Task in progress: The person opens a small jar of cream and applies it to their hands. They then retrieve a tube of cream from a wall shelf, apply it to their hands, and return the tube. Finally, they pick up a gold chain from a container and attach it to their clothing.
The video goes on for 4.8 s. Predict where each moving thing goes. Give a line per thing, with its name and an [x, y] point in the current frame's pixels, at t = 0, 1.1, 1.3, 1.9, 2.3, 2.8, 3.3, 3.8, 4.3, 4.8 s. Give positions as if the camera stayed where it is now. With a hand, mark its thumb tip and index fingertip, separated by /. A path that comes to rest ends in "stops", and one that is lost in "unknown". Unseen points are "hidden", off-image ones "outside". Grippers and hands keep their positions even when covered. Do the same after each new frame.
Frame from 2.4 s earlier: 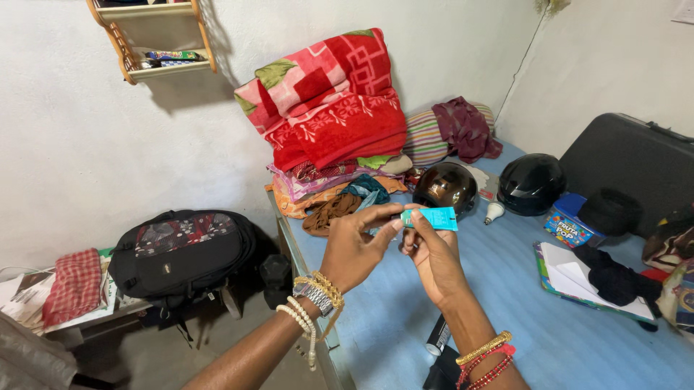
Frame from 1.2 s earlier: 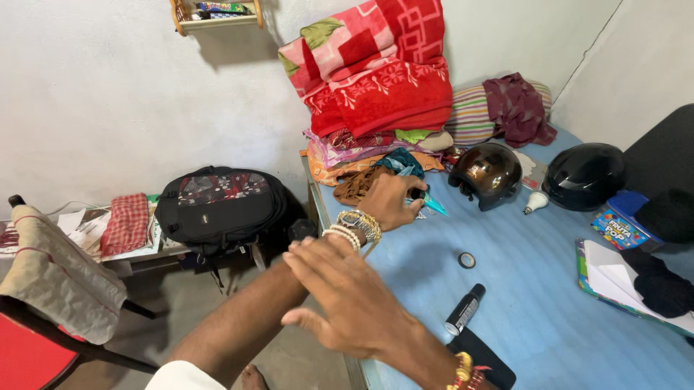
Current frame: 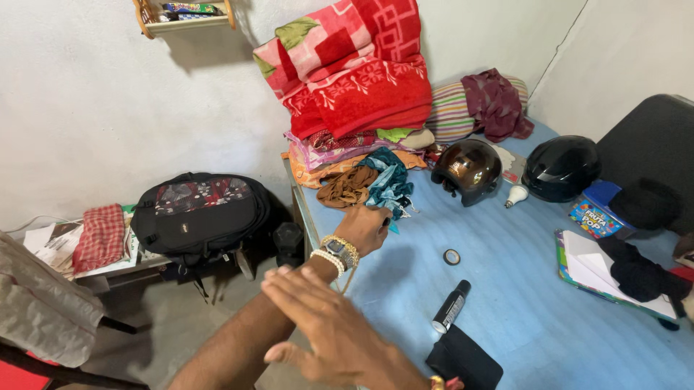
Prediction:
turquoise cream tube: [393, 226] [388, 242] [377, 238] [383, 258] [414, 246] [476, 272] [483, 273] [387, 196] [437, 274] [451, 290]
small black tube cap: [386, 221] [383, 232] [371, 228] [367, 237] [364, 241] [389, 302] [398, 316] stops
left hand: [385, 229]/[389, 219] [378, 237]/[386, 226] [367, 235]/[376, 224] [370, 227]/[358, 244] [369, 228]/[359, 253] [383, 305]/[386, 296] [407, 281]/[407, 268] [399, 197]/[394, 192] [442, 288]/[442, 268] [448, 302]/[453, 285]
right hand: [272, 354]/[274, 282] [290, 308]/[283, 263] [282, 317]/[279, 265] [388, 256]/[378, 251] [416, 258]/[416, 243] [478, 275]/[481, 264] [486, 274]/[487, 264] [390, 211]/[386, 200] [415, 293]/[401, 267] [416, 306]/[403, 265]

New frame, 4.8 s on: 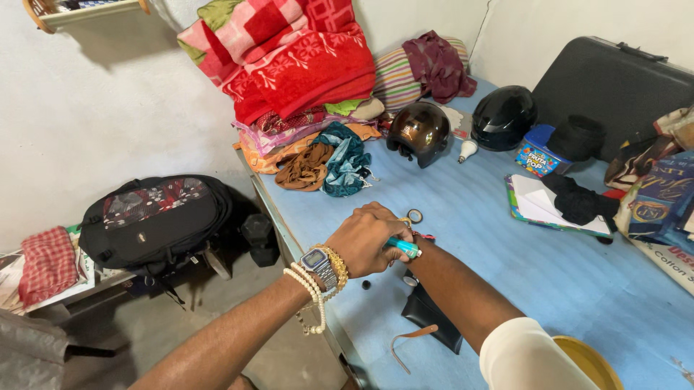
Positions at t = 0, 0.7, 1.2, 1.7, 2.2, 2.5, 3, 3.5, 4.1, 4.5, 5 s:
turquoise cream tube: [403, 247] [387, 235] [344, 226] [348, 224] [339, 215] [332, 194] [358, 162] [434, 234] [473, 265] [467, 257] [469, 255]
small black tube cap: [367, 285] [367, 285] [367, 285] [367, 285] [367, 285] [367, 285] [367, 285] [367, 285] [369, 281] [370, 279] [373, 257]
left hand: [402, 259]/[404, 242] [385, 245]/[383, 228] [344, 218]/[338, 215] [446, 278]/[436, 281] [430, 242]/[415, 245] [455, 273]/[450, 270] [452, 309]/[478, 282] [360, 275]/[363, 263] [358, 289]/[364, 275] [369, 297]/[362, 272] [389, 262]/[384, 257]
right hand: [377, 270]/[362, 234] [358, 248]/[345, 217] [339, 231]/[333, 211] [347, 237]/[344, 222] [342, 222]/[333, 207] [325, 202]/[324, 183] [360, 150]/[361, 154] [436, 224]/[437, 219] [468, 259]/[470, 249] [462, 253]/[463, 242] [459, 251]/[460, 238]

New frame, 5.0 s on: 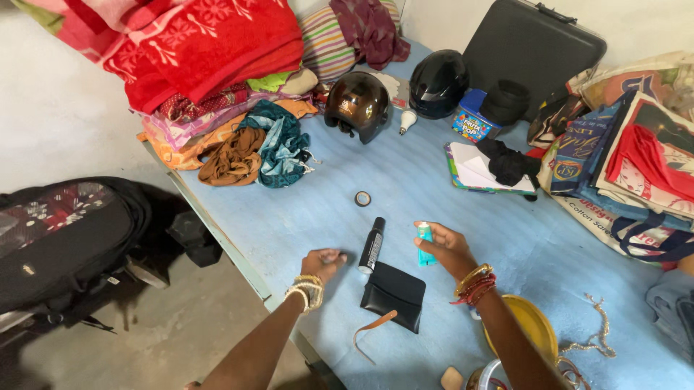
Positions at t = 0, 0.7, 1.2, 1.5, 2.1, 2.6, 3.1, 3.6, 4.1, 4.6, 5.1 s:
turquoise cream tube: [425, 245] [366, 228] [346, 225] [340, 235] [313, 229] [264, 198] [142, 173] outside outside outside outside
small black tube cap: [329, 264] [335, 215] [317, 216] [308, 222] [274, 215] [178, 207] [17, 178] outside outside outside hidden
left hand: [344, 258]/[339, 253] [338, 222]/[340, 204] [321, 218]/[323, 198] [311, 218]/[314, 204] [276, 213]/[267, 165] [218, 206]/[216, 159] [98, 181]/[96, 156] outside outside outside outside
right hand: [416, 243]/[414, 227] [350, 235]/[354, 207] [332, 229]/[336, 207] [324, 224]/[319, 214] [304, 213]/[296, 203] [244, 203]/[247, 180] [145, 172]/[147, 168] outside outside outside outside

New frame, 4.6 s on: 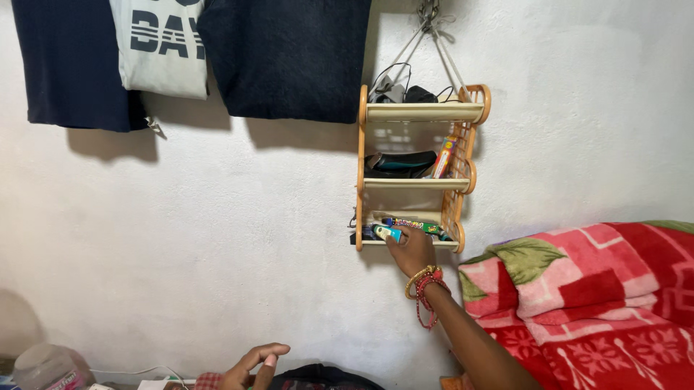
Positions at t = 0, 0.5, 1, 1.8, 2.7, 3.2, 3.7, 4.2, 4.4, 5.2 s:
green and blue printed tube: [414, 225] [414, 225] [405, 209] [399, 221] [407, 232] hidden hidden hidden hidden hidden
left hand: [269, 353]/[278, 352] [261, 330]/[272, 331] [261, 333]/[270, 337] [276, 333]/[286, 338] [309, 388]/outside outside outside unknown
right hand: [390, 237]/[392, 227] [383, 239]/[390, 243] [407, 218]/[405, 214] [401, 239]/[392, 234] [545, 382]/[528, 365] outside unknown

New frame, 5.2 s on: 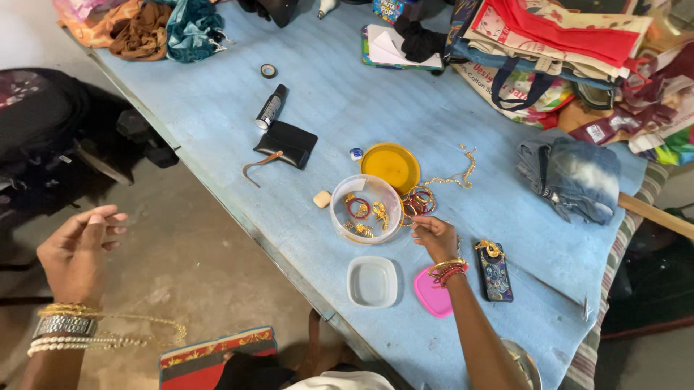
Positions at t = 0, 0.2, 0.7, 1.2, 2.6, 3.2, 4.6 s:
red bangle: [358, 207] [358, 207] [358, 207] [358, 207] [358, 207] [349, 207] [375, 193]
small gold chain with pendant: [361, 230] [361, 230] [361, 230] hidden hidden hidden [355, 197]
gold ornament cluster: [381, 213] [381, 213] [381, 213] [375, 200] [368, 195] [365, 200] [374, 205]
left hand: [99, 216]/[112, 210] [115, 222]/[128, 216] [165, 238]/[176, 233] [167, 235]/[177, 231] [192, 255]/[201, 251] [243, 232]/[252, 230] [365, 190]/[361, 177]
right hand: [415, 227]/[413, 220] [392, 213]/[389, 206] [361, 231]/[360, 222] [378, 205]/[376, 196] [370, 218]/[364, 212] [358, 219]/[356, 218] [387, 185]/[378, 191]

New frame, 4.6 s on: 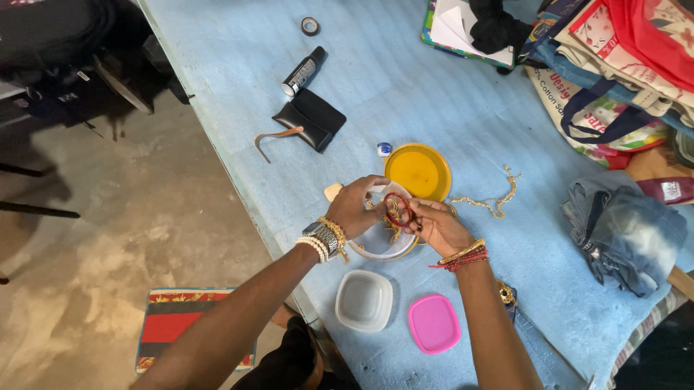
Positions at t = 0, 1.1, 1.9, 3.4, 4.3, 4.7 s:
red bangle: [398, 210] [380, 218] [380, 252] stops
small gold chain with pendant: [374, 203] [354, 200] [368, 216] [416, 259] outside [475, 332]
left hand: [386, 205]/[386, 187] [349, 158]/[378, 183] [365, 257]/[379, 247] [417, 326]/[421, 318] outside unknown
right hand: [415, 201]/[403, 206] [389, 225]/[383, 219] [466, 225]/[451, 245] [456, 327]/[437, 310] outside unknown

